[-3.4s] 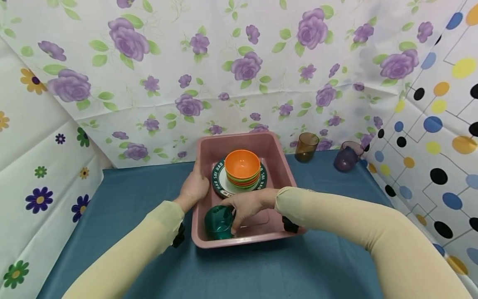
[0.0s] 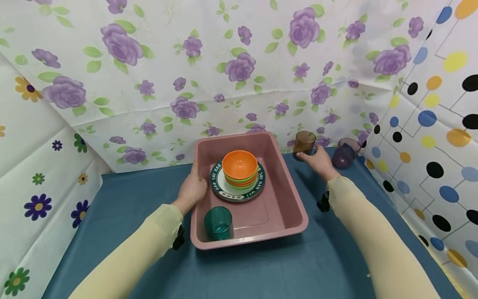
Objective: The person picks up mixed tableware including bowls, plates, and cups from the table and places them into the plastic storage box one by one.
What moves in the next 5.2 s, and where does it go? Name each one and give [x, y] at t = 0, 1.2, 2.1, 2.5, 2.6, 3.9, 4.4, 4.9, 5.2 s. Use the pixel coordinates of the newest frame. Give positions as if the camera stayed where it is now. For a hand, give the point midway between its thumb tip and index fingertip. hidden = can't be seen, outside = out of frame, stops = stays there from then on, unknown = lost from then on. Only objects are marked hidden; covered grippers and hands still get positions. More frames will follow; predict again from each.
amber translucent cup: [304, 145] [305, 146] [311, 156] [311, 156] [312, 156] [312, 154] [308, 146] [289, 143] [270, 153]
right hand: [303, 148] [304, 143] [309, 154] [308, 157] [307, 157] [304, 158] [301, 151] [280, 152] [261, 160]

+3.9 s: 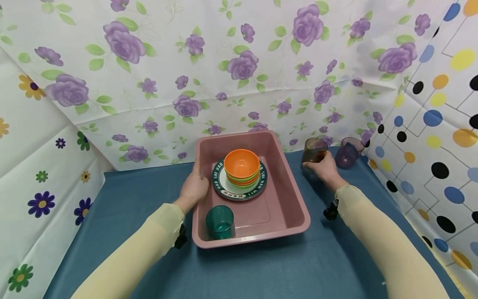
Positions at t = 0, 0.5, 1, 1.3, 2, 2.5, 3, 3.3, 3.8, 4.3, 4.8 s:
amber translucent cup: [314, 154] [311, 146] [292, 143] [272, 152] [253, 169] [251, 170] [246, 174] [244, 175] [244, 178] stops
left hand: [199, 163] [200, 164] [199, 164] [199, 164] [201, 155] [230, 166] [243, 170] [244, 172] [246, 174] [242, 176] [245, 177]
right hand: [306, 157] [303, 150] [283, 151] [264, 160] [249, 177] [247, 177] [239, 181] [238, 183] [248, 180] [278, 151] [275, 157]

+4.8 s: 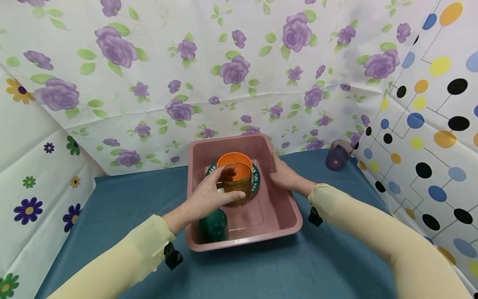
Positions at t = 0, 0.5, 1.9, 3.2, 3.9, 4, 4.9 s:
amber translucent cup: [236, 184] [241, 188] [245, 220] [241, 222] stops
left hand: [237, 180] [242, 183] [241, 216] [240, 210] [202, 164] [198, 166] [191, 168]

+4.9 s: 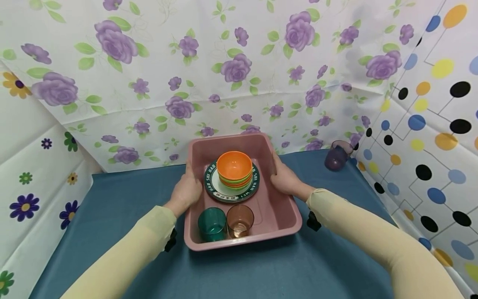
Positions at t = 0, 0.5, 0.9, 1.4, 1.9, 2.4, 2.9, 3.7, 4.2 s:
right hand: [269, 160] [269, 161] [269, 156] [298, 163] [329, 166] [341, 159] [336, 153] [336, 154] [333, 157]

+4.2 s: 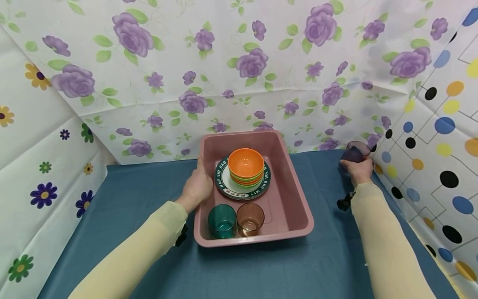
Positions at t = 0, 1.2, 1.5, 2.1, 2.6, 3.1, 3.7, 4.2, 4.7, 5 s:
pinkish-purple translucent cup: [355, 155] [326, 138] [307, 141] [278, 156] [267, 170] [266, 171] [267, 171] [262, 172] [258, 173] [257, 174]
left hand: [202, 163] [203, 163] [203, 163] [203, 163] [203, 163] [205, 161] [217, 158] [248, 170] [254, 169] [254, 169]
right hand: [348, 158] [316, 142] [298, 145] [269, 164] [261, 173] [259, 177] [260, 176] [257, 175] [252, 176] [251, 177]

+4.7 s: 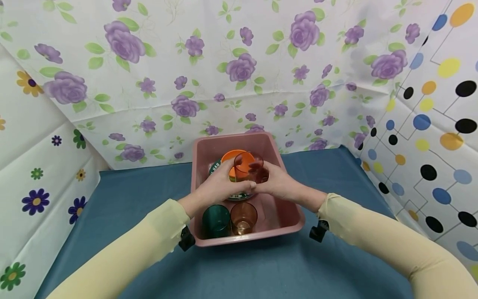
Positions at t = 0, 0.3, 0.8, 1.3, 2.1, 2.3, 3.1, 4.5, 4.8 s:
pinkish-purple translucent cup: [249, 172] [247, 173] [246, 174] [241, 174] [244, 175] [250, 176] [274, 199] [276, 212] [275, 213]
left hand: [245, 169] [245, 169] [247, 173] [243, 173] [245, 174] [250, 176] [271, 199] [268, 210] [267, 210]
right hand: [244, 176] [243, 177] [242, 180] [265, 160] [272, 157] stops

